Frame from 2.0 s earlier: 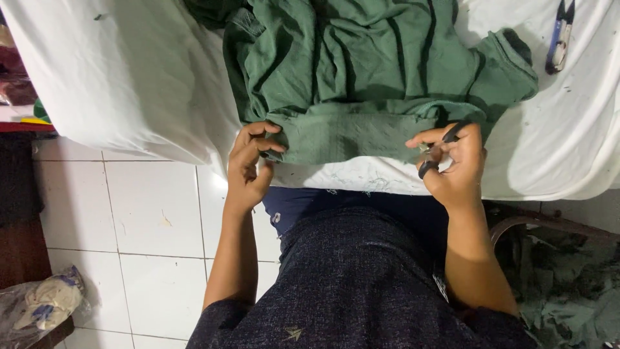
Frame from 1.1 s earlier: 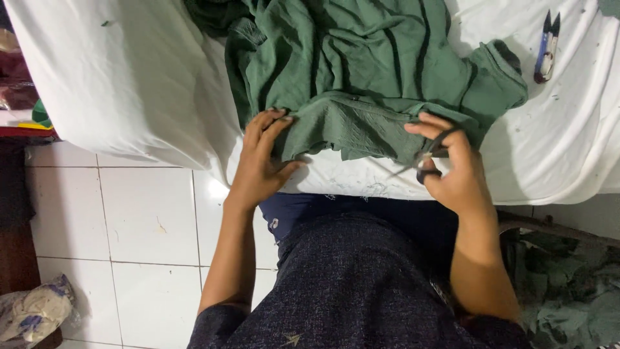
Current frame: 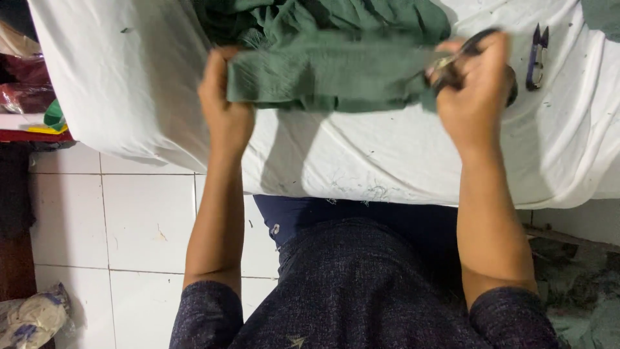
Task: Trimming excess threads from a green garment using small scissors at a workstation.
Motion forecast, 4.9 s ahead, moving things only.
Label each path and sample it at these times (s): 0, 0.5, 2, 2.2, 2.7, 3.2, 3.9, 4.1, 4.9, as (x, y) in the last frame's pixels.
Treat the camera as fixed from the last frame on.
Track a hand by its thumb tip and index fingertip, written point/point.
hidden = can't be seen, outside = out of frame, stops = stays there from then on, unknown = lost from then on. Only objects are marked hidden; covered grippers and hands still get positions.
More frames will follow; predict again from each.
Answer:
green garment: (334, 53) (354, 83) (355, 79) (354, 79) (353, 77) (356, 77) (352, 69) (344, 39) (350, 80)
black-handled scissors: (448, 66) (435, 127) (433, 108) (432, 112) (420, 136) (412, 130) (404, 107) (440, 48) (443, 140)
left hand: (242, 78)/(248, 62) (274, 145)/(273, 141) (270, 119)/(267, 115) (265, 116)/(263, 118) (292, 119)/(296, 100) (286, 113)/(284, 110) (276, 130)/(273, 102) (254, 65)/(251, 34) (265, 168)/(286, 155)
right hand: (432, 74)/(459, 53) (424, 131)/(444, 118) (409, 111)/(439, 106) (414, 112)/(443, 103) (379, 138)/(428, 89) (375, 141)/(411, 102) (392, 128)/(423, 95) (409, 64)/(453, 32) (421, 155)/(443, 131)

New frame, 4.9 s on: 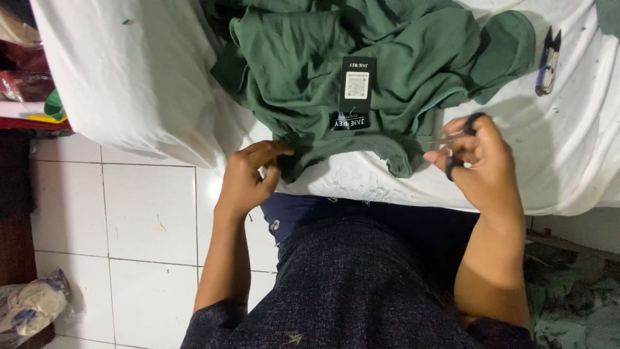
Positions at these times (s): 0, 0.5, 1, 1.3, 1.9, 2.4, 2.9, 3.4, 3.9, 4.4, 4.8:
green garment: (358, 78) (353, 82) (353, 71) (354, 73) (350, 61) (356, 60) (330, 65) (355, 62) (337, 62) (349, 63) (350, 59)
black-handled scissors: (451, 143) (402, 133) (370, 106) (374, 107) (365, 78) outside outside outside outside outside (390, 79)
left hand: (269, 166)/(290, 152) (293, 135)/(291, 123) (268, 64)/(263, 65) (250, 87)/(255, 90) (247, 61)/(238, 52) (242, 46)/(245, 50) (267, 36)/(266, 31) (257, 30)/(265, 35) (251, 74)/(258, 83) (243, 69)/(245, 76) (238, 34)/(239, 38)
right hand: (428, 157)/(452, 134) (368, 149)/(393, 100) (352, 119)/(372, 104) (355, 118)/(375, 104) (349, 86)/(371, 75) (289, 7)/outside outside (294, 1)/outside outside outside (363, 86)/(396, 78)

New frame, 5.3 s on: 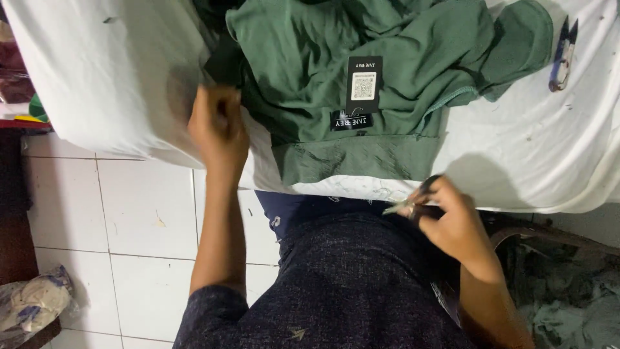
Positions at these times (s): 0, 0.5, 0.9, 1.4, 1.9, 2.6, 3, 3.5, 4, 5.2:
black-handled scissors: (414, 202) (426, 141) (439, 149) (448, 120) (454, 69) (405, 68) (478, 13) (455, 103) (431, 114) (434, 131)
left hand: (230, 97)/(233, 103) (288, 152)/(270, 134) (283, 159)/(278, 142) (286, 101)/(281, 84) (268, 62)/(270, 67) (263, 42)/(264, 50) (261, 27)/(260, 35) (307, 128)/(303, 105) (310, 122)/(308, 122) (270, 149)/(285, 137)
right hand: (403, 208)/(414, 195) (407, 144)/(437, 134) (421, 149)/(448, 145) (427, 119)/(459, 115) (457, 90)/(478, 68) (427, 83)/(431, 56) (475, 36)/(497, 16) (418, 94)/(449, 77) (396, 117)/(437, 86) (410, 143)/(447, 102)

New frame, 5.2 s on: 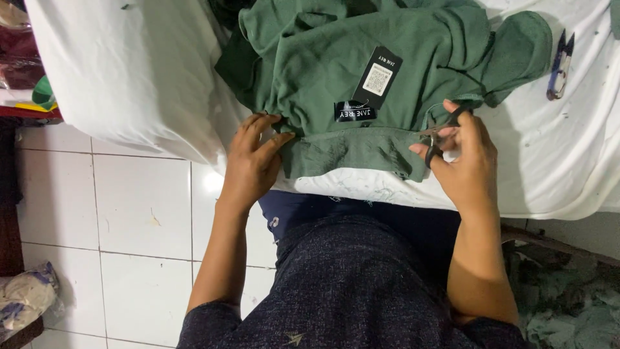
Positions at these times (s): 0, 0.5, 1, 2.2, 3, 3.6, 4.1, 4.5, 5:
green garment: (368, 73) (369, 76) (365, 78) (369, 73) (376, 80) (381, 78) (384, 83) (375, 73) (372, 78)
black-handled scissors: (437, 133) (423, 155) (435, 164) (481, 88) (474, 165) (400, 152) (453, 191) (436, 158) (536, 174)
left hand: (275, 145)/(291, 134) (285, 154)/(292, 149) (290, 159)/(283, 160) (283, 102)/(276, 113) (328, 147)/(323, 134) (370, 141)/(366, 136) (369, 141)/(361, 139) (299, 148)/(290, 138) (278, 143)/(271, 144)
right hand: (414, 145)/(451, 106) (410, 169)/(431, 125) (429, 172)/(439, 156) (448, 106)/(478, 103) (452, 153)/(482, 154) (419, 141)/(421, 142) (421, 184)/(446, 183) (406, 155)/(437, 144) (481, 159)/(508, 131)

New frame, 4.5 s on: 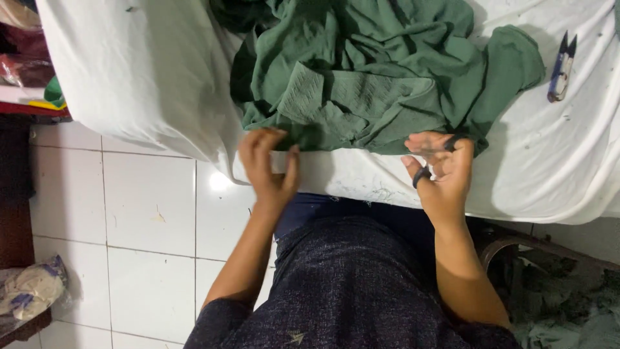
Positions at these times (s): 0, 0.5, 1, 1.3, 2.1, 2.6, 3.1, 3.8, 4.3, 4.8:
green garment: (373, 73) (369, 77) (367, 78) (361, 66) (364, 81) (368, 65) outside (354, 40) (367, 57) (365, 71)
black-handled scissors: (433, 158) (531, 174) (381, 174) (385, 151) (430, 157) (403, 116) (414, 111) (431, 102) (438, 138) (385, 132)
left hand: (297, 146)/(288, 135) (277, 141)/(270, 142) (263, 152)/(259, 157) (280, 143)/(280, 141) (297, 153)/(281, 118) (280, 93)/(279, 88) (203, 43)/(175, 34) (317, 143)/(317, 133) (304, 140)/(293, 120) (299, 167)/(286, 180)
right hand: (404, 154)/(434, 143) (476, 159)/(503, 130) (335, 179)/(362, 150) (343, 155)/(372, 134) (396, 151)/(425, 147) (410, 131)/(422, 105) unknown

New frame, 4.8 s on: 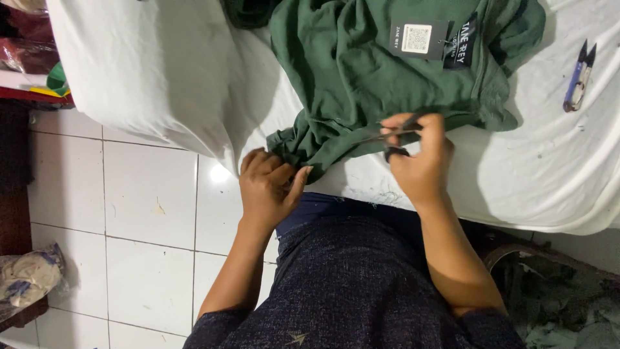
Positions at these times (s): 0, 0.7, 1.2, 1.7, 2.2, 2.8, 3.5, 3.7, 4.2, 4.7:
green garment: (383, 73) (379, 82) (381, 86) (379, 89) (382, 95) (387, 88) (387, 76) (384, 72) (374, 92) (381, 78)
black-handled scissors: (397, 136) (415, 165) (346, 120) (416, 185) (392, 186) (341, 215) (440, 183) (380, 186) (452, 188) (462, 88)
left hand: (307, 167)/(293, 179) (331, 185)/(316, 182) (312, 136)/(302, 115) (283, 127)/(287, 128) (275, 126)/(277, 125) (296, 141)/(303, 134) (329, 140)/(324, 122) (323, 133)/(318, 130) (282, 142)/(301, 148) (323, 82)/(298, 57)
right hand: (387, 131)/(394, 127) (380, 166)/(401, 149) (347, 114)/(356, 110) (382, 186)/(406, 177) (383, 174)/(390, 170) (316, 219)/(345, 199) (397, 175)/(431, 170) (360, 188)/(392, 156) (412, 200)/(440, 180) (466, 95)/(490, 82)

